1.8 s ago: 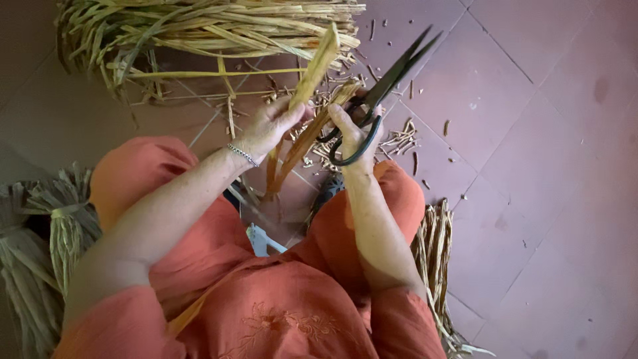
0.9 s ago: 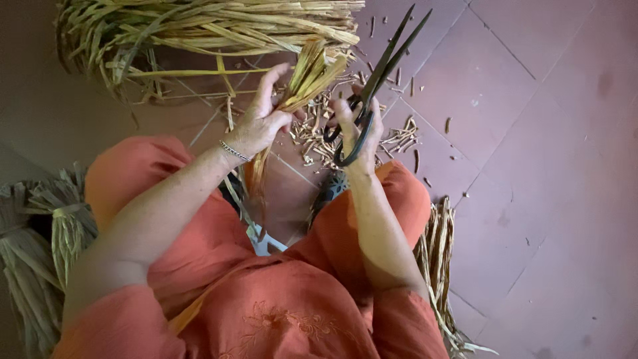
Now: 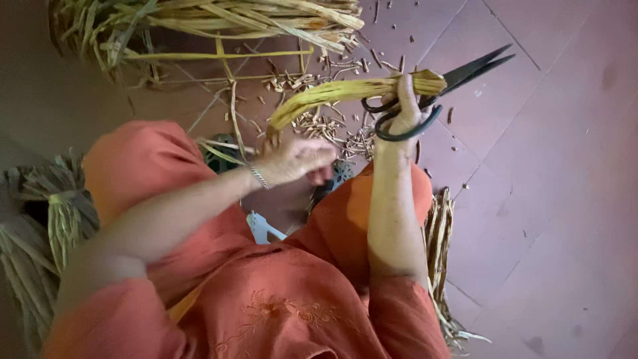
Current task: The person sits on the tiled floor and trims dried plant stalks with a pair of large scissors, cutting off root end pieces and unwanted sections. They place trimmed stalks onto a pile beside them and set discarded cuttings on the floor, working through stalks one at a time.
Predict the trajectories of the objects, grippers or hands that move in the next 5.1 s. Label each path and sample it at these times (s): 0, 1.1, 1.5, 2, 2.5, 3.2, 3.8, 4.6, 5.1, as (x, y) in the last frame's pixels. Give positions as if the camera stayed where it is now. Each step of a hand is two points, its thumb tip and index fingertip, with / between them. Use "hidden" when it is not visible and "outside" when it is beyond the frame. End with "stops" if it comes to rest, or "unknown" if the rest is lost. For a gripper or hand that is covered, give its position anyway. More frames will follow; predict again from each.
large black scissors: (435, 91) (387, 123) (398, 111) (362, 89) (371, 96) (366, 91) (396, 100) (359, 98) outside
small bunch of dried stalks: (334, 92) (236, 82) (172, 80) (225, 44) (244, 64) (218, 58) (222, 55) (329, 99) (532, 170)
left hand: (330, 152)/(335, 150) outside outside (232, 44)/(240, 45) (244, 69)/(245, 66) (208, 68)/(220, 55) (206, 61)/(218, 61) (307, 123)/(323, 82) (289, 74)/(288, 40)
right hand: (406, 78)/(413, 75) (367, 129)/(367, 127) (379, 119)/(393, 113) (361, 114)/(363, 89) (369, 113)/(360, 101) (388, 111)/(354, 92) (402, 110)/(374, 102) (327, 101)/(353, 85) (631, 218)/outside

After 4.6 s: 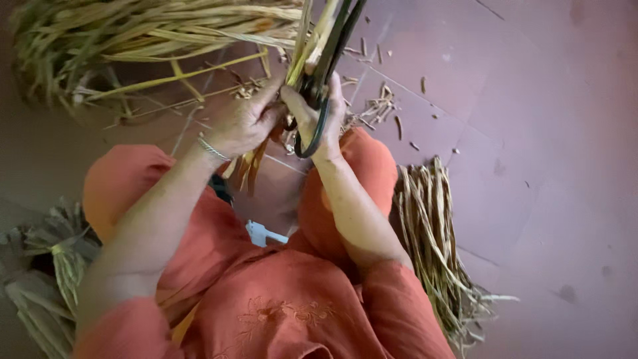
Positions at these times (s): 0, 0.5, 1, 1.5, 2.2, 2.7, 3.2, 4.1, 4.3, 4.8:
large black scissors: (319, 80) (630, 171) outside outside (485, 316) (440, 106) (313, 50) (311, 34) (312, 34) (317, 34)
small bunch of dried stalks: (291, 88) (505, 110) (474, 280) (438, 320) hidden hidden hidden hidden hidden hidden
small bunch of dried stalks: hidden hidden hidden hidden hidden hidden hidden outside (185, 4) (187, 15)
left hand: (276, 117)/(283, 73) (249, 73)/(239, 40) (225, 87)/(225, 63) (224, 96)/(230, 89) (203, 77)/(203, 60) unknown
right hand: (288, 90)/(310, 68) (612, 132)/(619, 122) (541, 336)/(537, 334) outside (491, 306)/(487, 307) (433, 113)/(418, 114) (298, 40)/(298, 49) (296, 28)/(297, 42) (298, 27)/(298, 43) (302, 31)/(303, 46)

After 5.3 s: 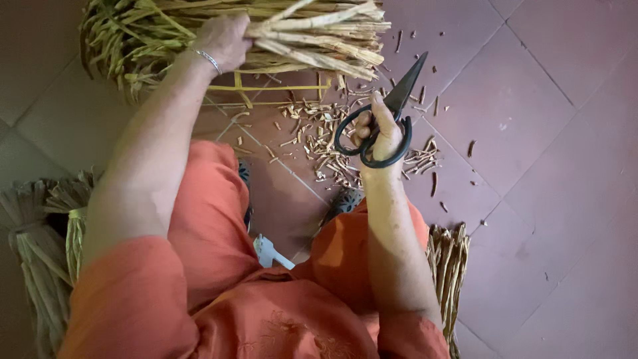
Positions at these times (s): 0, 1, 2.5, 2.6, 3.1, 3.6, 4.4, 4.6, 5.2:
large black scissors: (391, 107) (356, 103) (396, 134) (399, 133) (353, 134) (355, 134) (391, 131) (392, 132) (377, 128)
small bunch of dried stalks: (255, 31) (329, 109) (319, 144) (320, 145) (305, 141) (305, 139) (316, 151) (320, 151) (320, 155)
left hand: (250, 46)/(244, 36) (319, 172)/(312, 118) (320, 148)/(323, 141) (322, 150)/(322, 145) (318, 129)/(321, 113) (319, 127)/(320, 117) (322, 148)/(331, 126) (322, 154)/(333, 133) (320, 133)/(328, 124)
right hand: (378, 99)/(373, 117) (329, 108)/(342, 89) (361, 138)/(376, 130) (365, 135)/(378, 128) (319, 153)/(335, 132) (326, 145)/(338, 134) (354, 137)/(367, 126) (357, 135)/(370, 124) (339, 140)/(350, 129)

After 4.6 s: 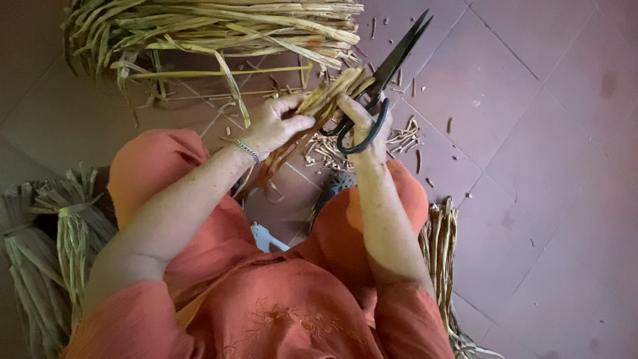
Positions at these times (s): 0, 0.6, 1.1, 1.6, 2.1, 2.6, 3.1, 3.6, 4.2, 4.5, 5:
large black scissors: (375, 91) (361, 89) (347, 88) (427, 92) (420, 127) (429, 157) (409, 122) (356, 93) (355, 96) (351, 95) (357, 129)
small bunch of dried stalks: (309, 118) (309, 123) (301, 123) (328, 106) (306, 129) (291, 146) (243, 91) (318, 124) (317, 121) (308, 115) (235, 92)
left hand: (312, 122)/(320, 102) (308, 102)/(315, 96) (308, 109)/(323, 85) (301, 128)/(307, 132) (264, 83)/(275, 91) (250, 76)/(268, 72) (262, 94)/(274, 88) (316, 142)/(307, 113) (311, 148)/(306, 126) (312, 127)/(314, 104) (242, 103)/(253, 92)
right hand: (343, 96)/(354, 86) (326, 102)/(336, 92) (318, 107)/(325, 95) (398, 85)/(406, 83) (397, 141)/(399, 126) (405, 162)/(409, 159) (413, 131)/(391, 124) (320, 105)/(340, 87) (318, 109)/(341, 91) (322, 108)/(338, 87) (366, 136)/(347, 128)

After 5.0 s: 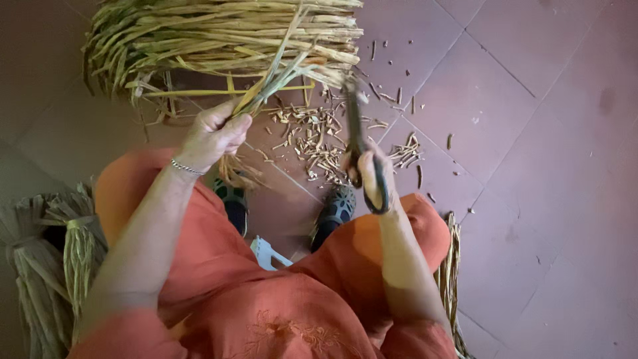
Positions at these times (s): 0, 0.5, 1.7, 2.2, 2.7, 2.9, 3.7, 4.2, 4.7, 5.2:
large black scissors: (358, 145) (346, 148) (362, 143) (357, 153) (352, 151) (350, 151) (348, 159) (412, 147) (339, 178) (359, 157)
small bunch of dried stalks: (241, 110) (249, 128) (255, 135) (258, 147) (255, 141) (256, 144) (253, 145) (237, 131) (183, 103) (196, 109)
left hand: (248, 120)/(258, 110) (248, 141)/(264, 126) (251, 146)/(266, 140) (253, 158)/(266, 148) (254, 151)/(261, 153) (254, 153)/(268, 142) (252, 151)/(262, 153) (236, 140)/(244, 143) (177, 104)/(203, 94) (186, 102)/(217, 95)
right hand: (366, 152)/(349, 144) (371, 152)/(333, 144) (370, 152)/(345, 147) (352, 170)/(359, 141) (352, 167)/(344, 153) (355, 175)/(343, 144) (347, 177)/(351, 149) (435, 152)/(389, 144) (359, 181)/(329, 175) (363, 151)/(343, 157)

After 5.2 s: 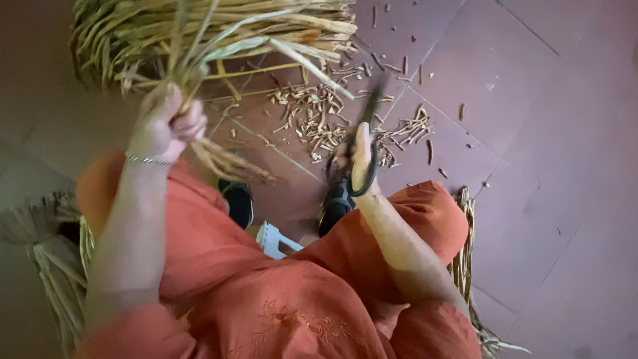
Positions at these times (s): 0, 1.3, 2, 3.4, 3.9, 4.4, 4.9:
large black scissors: (363, 135) (580, 226) outside (446, 105) (336, 71) (332, 65) (331, 50)
small bunch of dried stalks: (181, 95) (456, 171) (426, 307) hidden hidden hidden hidden
small bunch of dried stalks: hidden hidden hidden hidden hidden (212, 3) (288, 47)
left hand: (170, 88)/(203, 78) (313, 132)/(317, 120) (408, 212)/(438, 202) unknown
right hand: (367, 128)/(345, 136) (552, 195)/(577, 190) outside (453, 110)/(424, 98) (327, 61)/(318, 63) (323, 57)/(313, 59) (313, 44)/(317, 47)

